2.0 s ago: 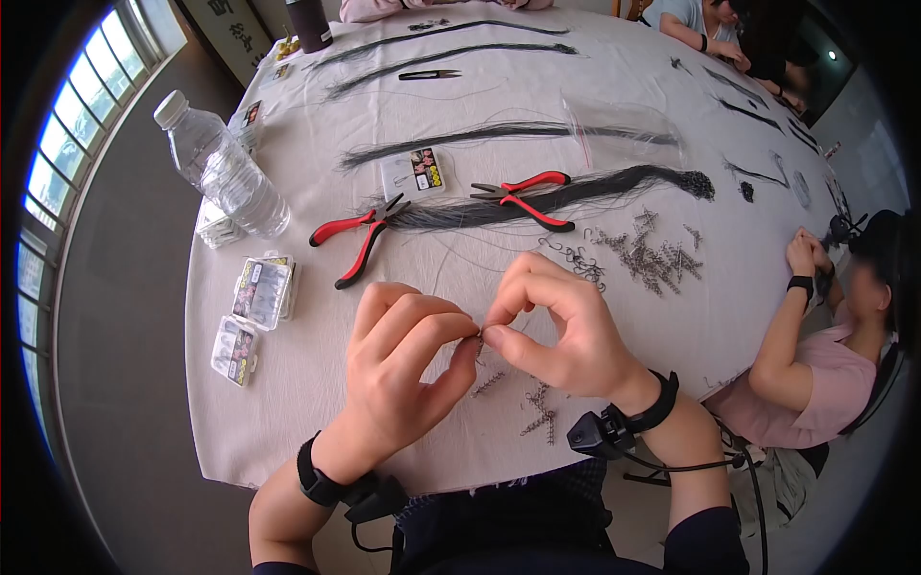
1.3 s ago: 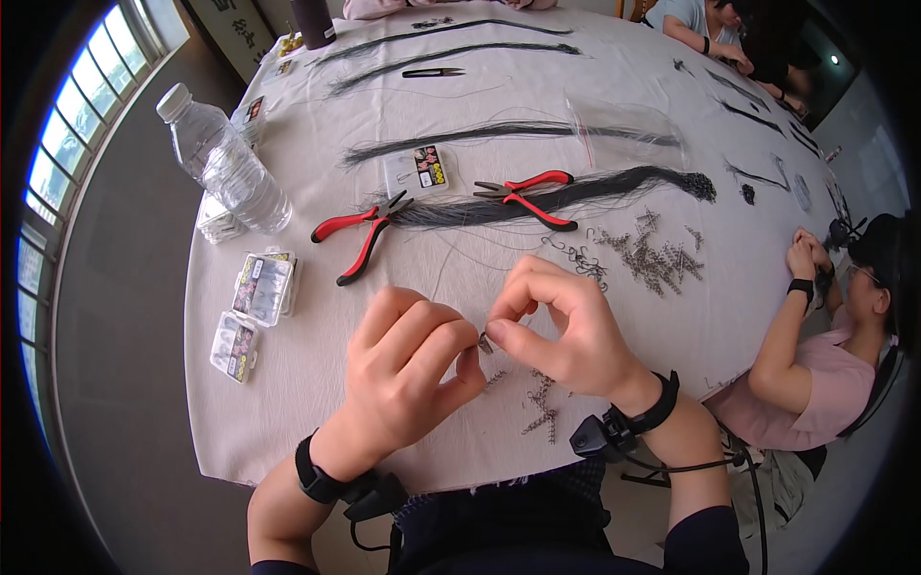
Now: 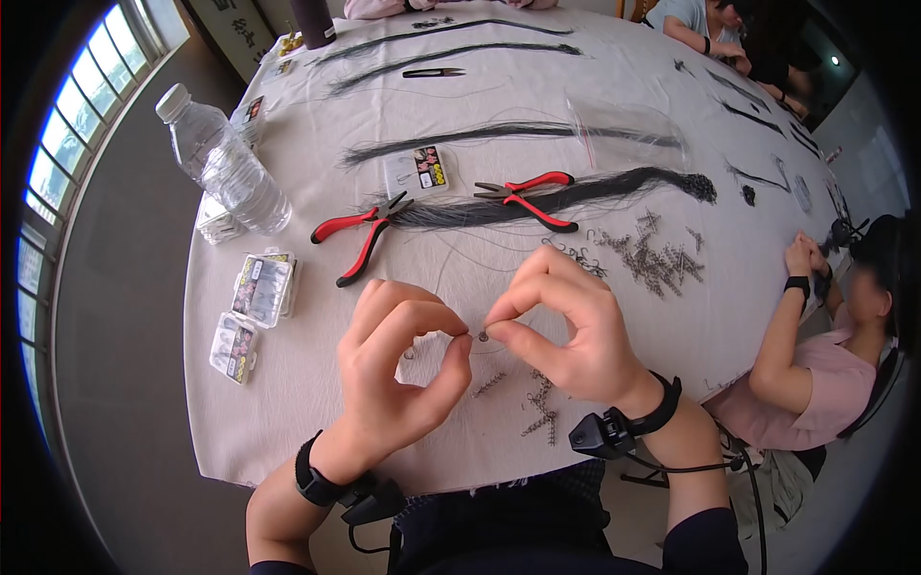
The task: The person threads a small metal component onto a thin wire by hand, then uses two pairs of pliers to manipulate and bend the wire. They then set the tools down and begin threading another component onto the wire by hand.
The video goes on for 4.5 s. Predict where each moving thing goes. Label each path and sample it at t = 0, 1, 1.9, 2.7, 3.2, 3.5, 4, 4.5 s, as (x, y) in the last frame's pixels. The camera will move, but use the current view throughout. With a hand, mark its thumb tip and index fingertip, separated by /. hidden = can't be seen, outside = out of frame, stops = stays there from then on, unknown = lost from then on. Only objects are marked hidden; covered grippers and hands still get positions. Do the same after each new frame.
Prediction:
small metal coil spring: (482, 335) (473, 340) (467, 341) (472, 339) (470, 343) (466, 347) (488, 340) (499, 313)
thin wire with hook: (476, 335) (476, 339) (471, 338) (476, 338) (474, 343) (469, 345) (489, 340) (464, 314)
left hand: (457, 344)/(455, 329) (457, 350)/(457, 339) (452, 345)/(452, 334) (458, 349)/(458, 338) (457, 350)/(453, 341) (451, 348)/(449, 339) (479, 361)/(478, 341) (461, 332)/(454, 318)
right hand: (497, 332)/(499, 321) (490, 342)/(493, 336) (486, 349)/(487, 338) (488, 339)/(487, 334) (484, 347)/(483, 341) (486, 348)/(486, 341) (499, 335)/(495, 327) (509, 314)/(512, 311)

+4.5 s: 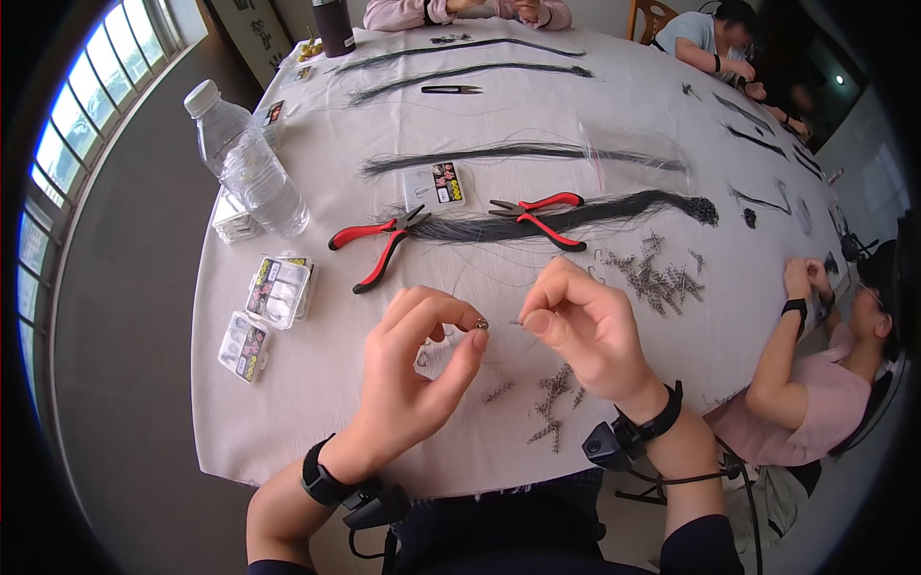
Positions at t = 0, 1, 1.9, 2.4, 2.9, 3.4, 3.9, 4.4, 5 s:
small metal coil spring: (518, 322) (580, 251) (707, 284) (741, 295) stops
small metal coil spring: (578, 397) (578, 397) (578, 397) (583, 394) (513, 365) (426, 274) (383, 244) (424, 275) (480, 328)
thin wire with hook: (482, 323) (441, 288) (433, 287) (446, 291) (481, 326) (438, 308) (412, 292) (493, 311) (498, 333)
left hand: (478, 340)/(472, 327) (435, 292)/(424, 283) (421, 277)/(418, 274) (434, 290)/(431, 285) (474, 332)/(465, 322) (430, 289)/(433, 276) (379, 247)/(396, 242) (430, 286)/(438, 278) (478, 328)/(466, 314)
right hand: (524, 324)/(527, 322) (591, 249)/(582, 247) (740, 281)/(741, 277) (599, 388)/(588, 376) (535, 352)/(533, 341) (474, 295)/(471, 282) (427, 310)/(436, 308) (494, 308)/(492, 299) (505, 339)/(512, 311)

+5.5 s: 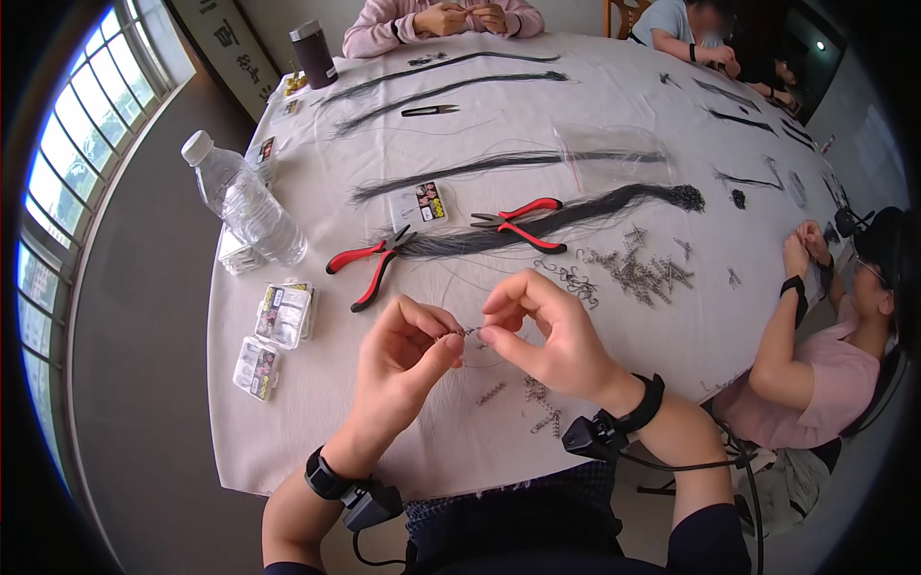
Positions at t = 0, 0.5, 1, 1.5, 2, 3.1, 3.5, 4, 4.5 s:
small metal coil spring: (463, 333) (468, 338) (473, 343) (476, 346) (476, 345) (476, 355) (473, 340) stops
thin wire with hook: (478, 331) (476, 337) (475, 341) (477, 345) (480, 343) (488, 352) (477, 338) (479, 349) (479, 353)
left hand: (460, 339)/(438, 337) (465, 350)/(462, 341) (472, 349)/(475, 336) (477, 358)/(478, 349) (473, 354)/(470, 349) (477, 358)/(477, 346) (469, 350)/(470, 342) stops
right hand: (484, 334)/(490, 310) (489, 334)/(479, 322) (487, 344)/(482, 336) (485, 339)/(477, 334) (491, 344)/(484, 339) (487, 338)/(489, 346) (486, 349)/(480, 335) (488, 344)/(492, 334) (486, 345)/(490, 336)

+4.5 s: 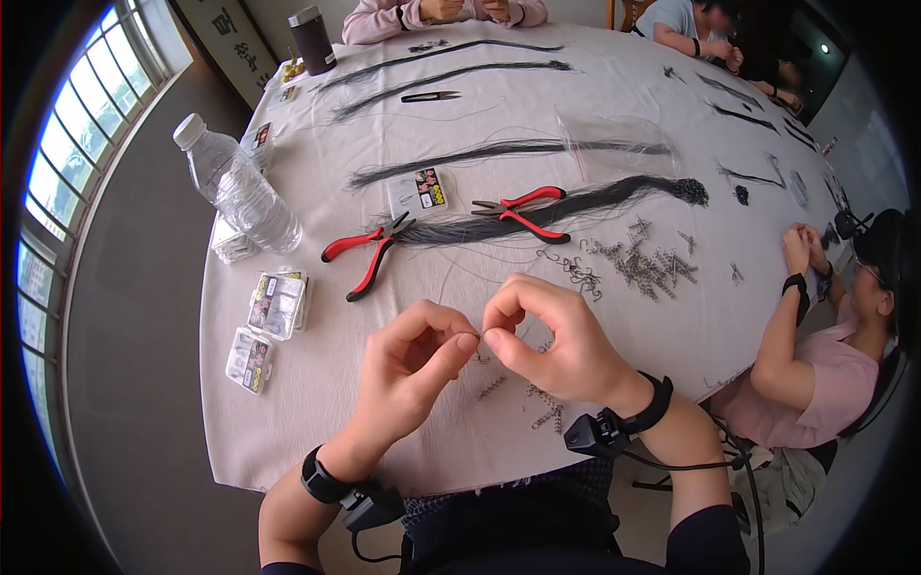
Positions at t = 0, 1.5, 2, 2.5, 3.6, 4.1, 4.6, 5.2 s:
red and black flat-nose pliers: (374, 243) (374, 243) (374, 243) (374, 243) (372, 245) (357, 276) (380, 303) (417, 349)
red and black pointed pliers: (518, 211) (518, 211) (519, 208) (539, 211) (507, 309) (478, 306) (488, 311) (515, 300)
small metal coil spring: (476, 336) (455, 331) (452, 322) (448, 320) (424, 303) stops
thin wire with hook: (481, 345) (458, 340) (460, 336) (456, 333) (459, 324) (459, 324) (466, 327) (471, 313)
left hand: (472, 343)/(471, 341) (443, 318)/(447, 319) (437, 311)/(442, 309) (428, 306)/(437, 308) (371, 286)/(350, 239) (360, 298)/(336, 270) (350, 321)/(386, 319) (414, 389)/(415, 363)
right hand: (488, 337)/(492, 328) (503, 298)/(506, 274) (528, 227)/(529, 190) (552, 238)/(551, 196) (536, 323)/(521, 287) (499, 316)/(510, 291) (502, 314)/(522, 293) (548, 310)/(547, 275)

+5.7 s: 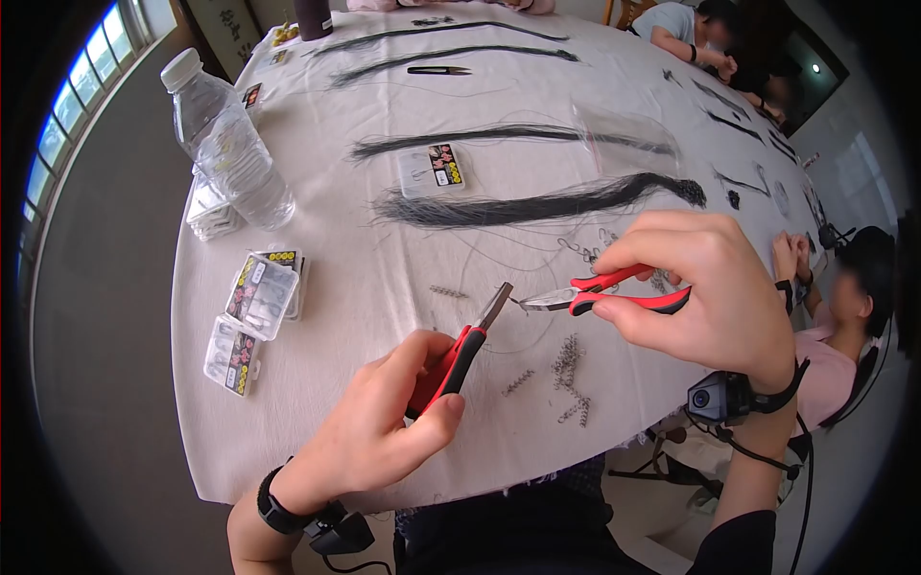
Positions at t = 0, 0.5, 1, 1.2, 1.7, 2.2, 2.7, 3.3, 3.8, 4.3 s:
red and black flat-nose pliers: (460, 351) (465, 339) (486, 337) (484, 338) (488, 341) (484, 349) (484, 359) (488, 356) (311, 278) (338, 289)
red and black pointed pliers: (596, 293) (578, 347) (554, 351) (547, 353) (540, 346) (525, 347) (527, 355) (532, 348) (567, 304) (575, 308)
thin wire with hook: (518, 305) (495, 288) (483, 285) (485, 286) (489, 281) (478, 282) (478, 291) (493, 287) (519, 287) (515, 296)
left hand: (450, 400)/(452, 360) (455, 393)/(460, 367) (469, 392)/(469, 365) (469, 392)/(467, 364) (475, 392)/(470, 366) (460, 395)/(478, 372) (466, 420)/(473, 379) (481, 417)/(477, 372) (305, 324)/(334, 262) (337, 335)/(360, 272)
right hand: (613, 307)/(615, 270) (610, 328)/(547, 355) (579, 338)/(498, 375) (572, 341)/(493, 376) (559, 340)/(493, 368) (539, 348)/(497, 376) (542, 360)/(502, 382) (545, 352)/(507, 369) (567, 328)/(573, 299) (583, 334)/(590, 301)

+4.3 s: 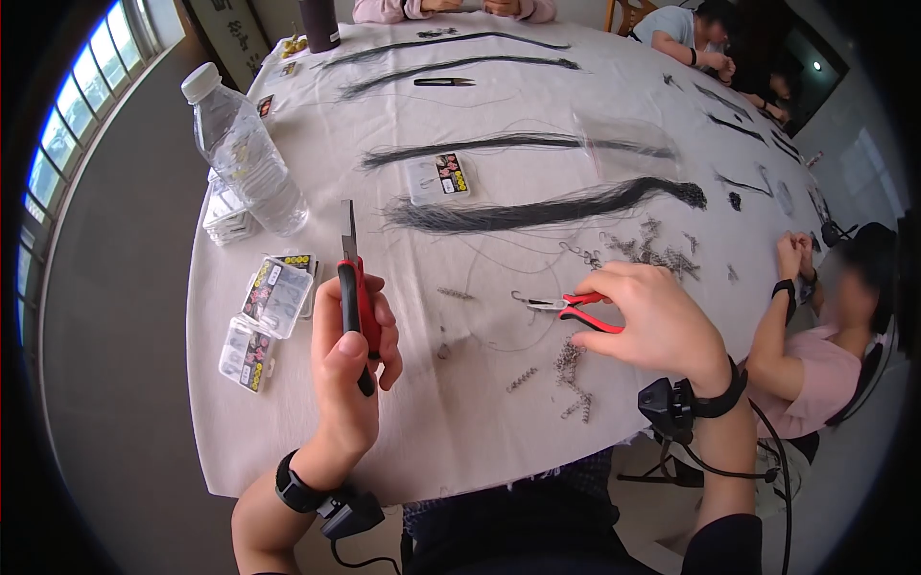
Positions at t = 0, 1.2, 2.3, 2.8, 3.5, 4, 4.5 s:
red and black flat-nose pliers: (353, 285) (506, 235) (509, 226) stops
red and black pointed pliers: (574, 306) (624, 285) stops
small metal coil spring: (455, 293) (455, 293) (506, 310) (506, 316) stops
thin wire with hook: (518, 296) (530, 301) (511, 306) (511, 313) stops
left hand: (351, 326)/(372, 273) (460, 253)/(466, 222) (499, 325)/(499, 307) (498, 334)/(504, 313) (506, 335)/(501, 318) (504, 333)/(499, 330) (504, 326)/(499, 316)
right hand: (583, 331)/(590, 300) (570, 322)/(563, 314) (526, 308)/(533, 269) (523, 311)/(521, 295) (522, 321)/(518, 317) (519, 319)/(511, 312) (521, 319)/(519, 308)

